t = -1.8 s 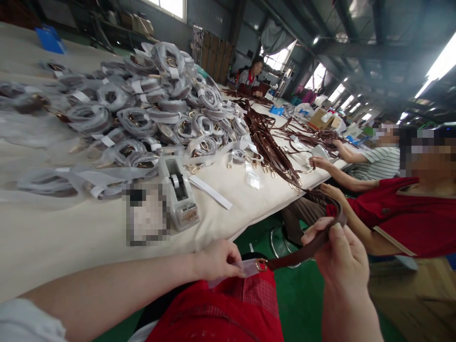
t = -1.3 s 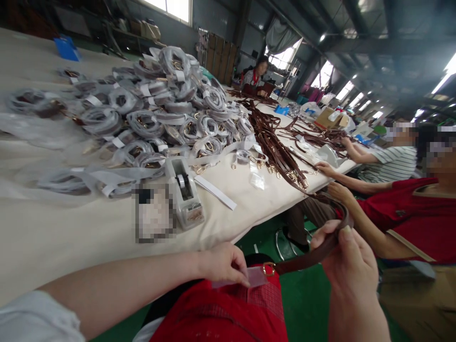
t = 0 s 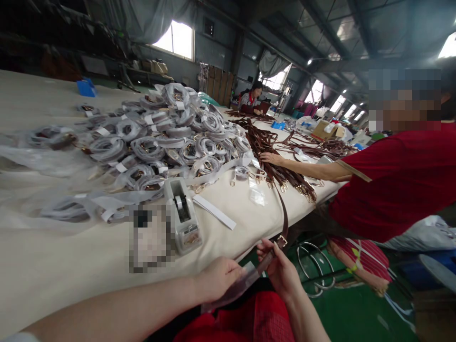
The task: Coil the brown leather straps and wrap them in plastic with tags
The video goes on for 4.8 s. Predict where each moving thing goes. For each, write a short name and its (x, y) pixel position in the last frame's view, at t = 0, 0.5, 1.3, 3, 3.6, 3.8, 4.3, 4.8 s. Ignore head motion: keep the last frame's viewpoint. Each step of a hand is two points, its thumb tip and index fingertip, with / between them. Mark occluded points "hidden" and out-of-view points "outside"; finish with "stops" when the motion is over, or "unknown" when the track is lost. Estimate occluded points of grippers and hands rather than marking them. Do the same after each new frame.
brown leather strap with gold clasps: (274, 250) (265, 260) (258, 269) (252, 260) (256, 281) (264, 282) (257, 282) (215, 270)
translucent plastic sleeve: (237, 289) (237, 291) (233, 295) hidden (241, 300) (235, 314) (214, 335) (186, 311)
left hand: (251, 269)/(241, 291) (250, 268)/(245, 293) (255, 290)/(247, 296) (251, 278)/(246, 301) (252, 277)/(241, 307) (254, 284)/(242, 311) (244, 287)/(234, 320) (211, 256)/(220, 274)
right hand: (274, 246)/(264, 242) (272, 240)/(265, 240) (264, 256)/(258, 252) (252, 272)/(247, 255) (268, 255)/(251, 245) (283, 241)/(260, 232) (300, 200)/(269, 199) (199, 261)/(184, 240)

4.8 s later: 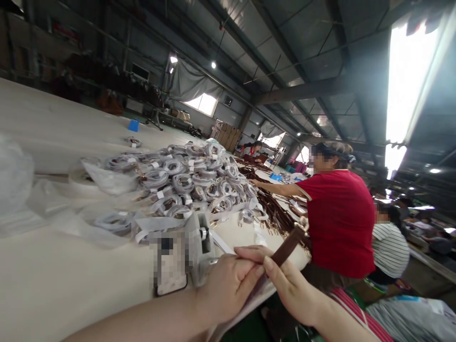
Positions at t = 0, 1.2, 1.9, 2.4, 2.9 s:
brown leather strap with gold clasps: (265, 276) (284, 341) outside (254, 260) (278, 302)
translucent plastic sleeve: (241, 311) outside outside (254, 260) (278, 302)
left hand: (262, 266)/(259, 289) (285, 296)/(270, 305) (272, 329)/(264, 340) (261, 264)/(261, 274) (272, 315)/(267, 326)
right hand: (266, 261)/(244, 253) (284, 340)/outside (268, 323)/outside unknown

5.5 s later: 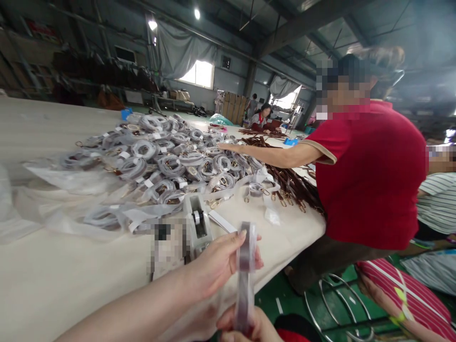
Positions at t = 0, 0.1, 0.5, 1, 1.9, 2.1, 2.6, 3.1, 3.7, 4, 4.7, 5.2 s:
brown leather strap with gold clasps: (246, 261) (245, 259) (256, 265) (258, 282) (250, 246) (257, 257) (259, 290) (259, 310) (260, 301) (254, 315) hidden hidden
translucent plastic sleeve: (246, 261) (245, 259) (256, 265) (258, 282) (250, 244) (257, 255) (259, 288) (258, 310) (260, 301) (254, 315) hidden hidden
left hand: (248, 233)/(260, 243) (249, 244)/(257, 246) (266, 298)/(248, 267) (261, 250)/(257, 296) (255, 270)/(254, 268) (250, 289)/(256, 273) (273, 311)/(257, 322) (265, 265)/(269, 284) (261, 276)/(265, 273) (266, 292)/(261, 296) (261, 339)/(253, 336) (256, 333)/(245, 334)
right hand: (227, 340)/(219, 327) outside/(224, 320) (311, 318)/(294, 313) (279, 290)/(278, 262) (252, 283)/(242, 306) (263, 284)/(263, 312) (278, 332)/(265, 300) (266, 297)/(266, 312) (258, 302)/(254, 282) unknown

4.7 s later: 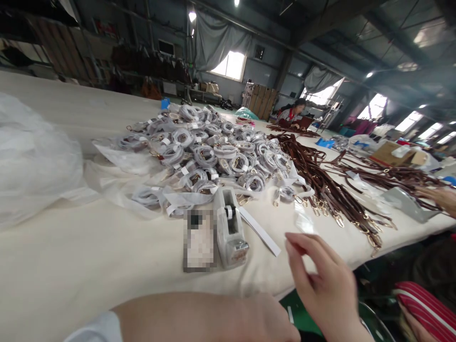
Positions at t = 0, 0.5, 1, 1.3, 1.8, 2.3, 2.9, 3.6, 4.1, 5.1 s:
brown leather strap with gold clasps: hidden hidden hidden hidden (285, 283) (285, 281) (284, 283) (284, 282) (285, 285) (299, 282)
translucent plastic sleeve: hidden hidden hidden hidden (283, 285) (285, 281) (284, 283) (284, 282) (285, 285) (301, 280)
white paper tag strip: (260, 231) (260, 231) (252, 222) (257, 218) (302, 291) (300, 318) (300, 319) (298, 321) (299, 322) (293, 301)
left hand: outside outside outside/(272, 341) outside/(278, 340) (282, 257)/(285, 262) (285, 260)/(288, 264) (286, 263)/(288, 267) (285, 263)/(286, 266) (288, 267)/(290, 270) (298, 284)/(300, 276)
right hand: (288, 251)/(286, 243) (259, 235)/(259, 233) (261, 234)/(259, 235) (270, 228)/(267, 228) (323, 308)/(328, 338) (325, 333)/outside (324, 335)/outside (319, 340)/outside (318, 335)/outside (304, 298)/(295, 311)

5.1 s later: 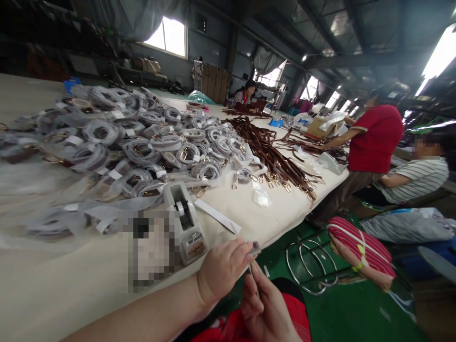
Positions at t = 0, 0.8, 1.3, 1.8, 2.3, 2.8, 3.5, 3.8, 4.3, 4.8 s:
brown leather strap with gold clasps: (251, 253) (253, 250) (247, 265) (250, 290) (251, 295) (251, 302) (247, 305) (249, 303) (250, 282) (251, 281)
translucent plastic sleeve: (252, 251) (254, 248) (247, 265) (250, 292) (251, 297) (252, 305) (248, 308) (250, 306) (250, 284) (251, 283)
white paper tag strip: (251, 269) (247, 266) (245, 226) (255, 250) (260, 261) (259, 280) (254, 277) (258, 278) (252, 272) (251, 272)
left hand: (249, 255)/(252, 247) (245, 248)/(254, 241) (246, 242)/(250, 240) (255, 266)/(255, 265) (256, 274)/(257, 245) (262, 288)/(257, 299) (256, 289)/(260, 290) (256, 279)/(267, 277) (255, 260)/(260, 254) (257, 272)/(262, 256)
right hand: (255, 265)/(251, 278) (251, 266)/(249, 265) (244, 290)/(250, 257) (257, 255)/(253, 257) (257, 262)/(257, 262) (257, 276)/(265, 284) (259, 277)/(258, 283) (263, 282)/(252, 278) (264, 288)/(256, 263) (269, 271)/(267, 252)

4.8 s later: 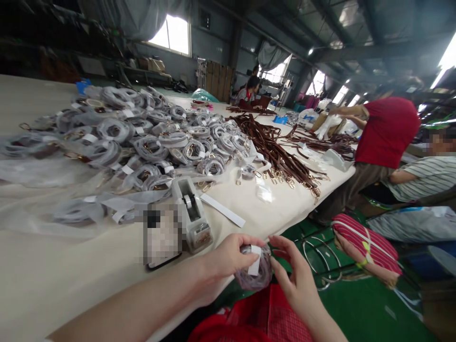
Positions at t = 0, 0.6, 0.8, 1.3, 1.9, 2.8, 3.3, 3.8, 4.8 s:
brown leather strap with gold clasps: (254, 268) (256, 269) (256, 266) (262, 279) (262, 265) (270, 275) hidden hidden (261, 254)
translucent plastic sleeve: (254, 270) (256, 270) (256, 266) (262, 281) (262, 265) (270, 275) hidden hidden (261, 254)
white paper tag strip: (254, 260) (260, 255) (257, 258) (260, 274) (269, 262) hidden hidden hidden (263, 255)
small piece of clear tape: hidden hidden hidden hidden hidden hidden (199, 233) (242, 236) (264, 256)
left hand: (260, 259)/(265, 246) (256, 260)/(262, 250) (260, 265)/(254, 254) (257, 263)/(267, 248) (266, 274)/(264, 254) (266, 297)/(266, 291) unknown
right hand: (271, 259)/(269, 242) (265, 263)/(260, 248) (263, 271)/(259, 257) (257, 258)/(260, 275) (272, 254)/(267, 258) (224, 220)/(220, 222) (198, 234)/(206, 240) (237, 231)/(242, 238) (262, 252)/(265, 276)

